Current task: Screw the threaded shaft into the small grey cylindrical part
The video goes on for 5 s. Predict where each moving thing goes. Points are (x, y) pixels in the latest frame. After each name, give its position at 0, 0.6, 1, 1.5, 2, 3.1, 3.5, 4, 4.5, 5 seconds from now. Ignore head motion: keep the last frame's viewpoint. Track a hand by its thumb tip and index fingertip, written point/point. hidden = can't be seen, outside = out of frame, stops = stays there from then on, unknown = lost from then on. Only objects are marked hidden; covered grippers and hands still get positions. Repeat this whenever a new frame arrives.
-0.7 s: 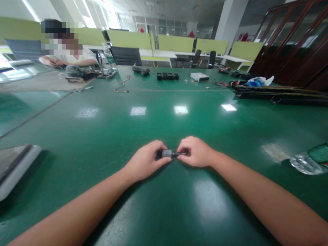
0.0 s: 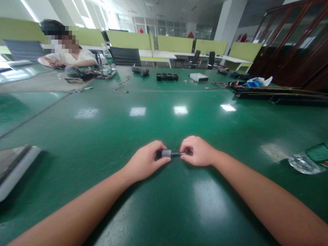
right hand: (182, 157)/(183, 156) (189, 155)/(188, 154) (188, 155)/(188, 155) (180, 156)/(173, 143) (180, 158)/(175, 151) (174, 158)/(174, 157) (176, 159)/(175, 158) (179, 159)/(177, 157) (181, 158)/(179, 157) (181, 158)/(180, 156)

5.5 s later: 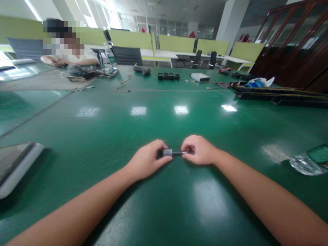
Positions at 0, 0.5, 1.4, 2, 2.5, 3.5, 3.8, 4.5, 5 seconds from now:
right hand: (184, 156)/(184, 154) (190, 152)/(190, 151) (179, 157)/(177, 153) (181, 159)/(174, 148) (181, 159)/(174, 147) (175, 158)/(175, 156) (176, 158)/(175, 156) stops

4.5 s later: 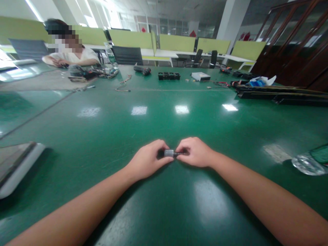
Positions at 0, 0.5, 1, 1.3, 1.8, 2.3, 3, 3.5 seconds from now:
right hand: (178, 158)/(177, 156) (179, 157)/(178, 156) (180, 158)/(179, 156) (181, 157)/(179, 156) (181, 157)/(182, 155) (185, 156)/(186, 155) (190, 155)/(190, 153) (181, 158)/(172, 146)

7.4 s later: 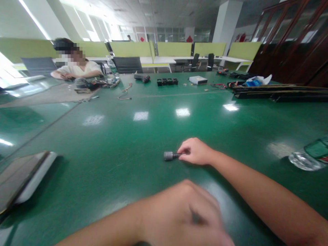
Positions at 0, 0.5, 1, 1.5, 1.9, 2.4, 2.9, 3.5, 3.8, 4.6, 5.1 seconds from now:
left hand: outside (170, 161)/(169, 150) (170, 159)/(169, 155) stops
right hand: (181, 158)/(179, 156) (180, 158)/(178, 157) (177, 161)/(174, 155) (176, 159)/(175, 157) (176, 160)/(176, 157) (179, 159)/(177, 157) (181, 158)/(180, 157) (184, 158)/(185, 157) (190, 154)/(189, 154) (181, 157)/(175, 152) (181, 159)/(174, 149)

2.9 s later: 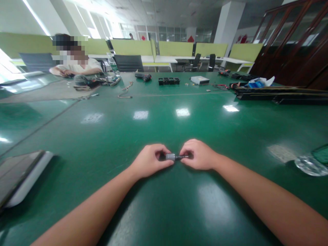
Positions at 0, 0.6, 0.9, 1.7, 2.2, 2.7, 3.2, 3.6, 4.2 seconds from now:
right hand: (183, 160)/(182, 159) (187, 160)/(188, 159) (192, 156)/(192, 156) (183, 160)/(177, 154) (184, 161)/(177, 150) (182, 162)/(178, 155) (178, 160)/(176, 158) stops

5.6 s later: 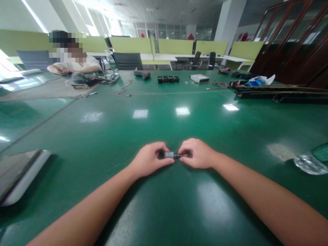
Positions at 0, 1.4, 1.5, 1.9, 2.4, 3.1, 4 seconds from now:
right hand: (181, 159)/(180, 157) (187, 158)/(187, 157) (188, 158)/(188, 157) (192, 157)/(191, 156) (183, 160)/(173, 148) (183, 159)/(179, 154) (180, 159)/(174, 157)

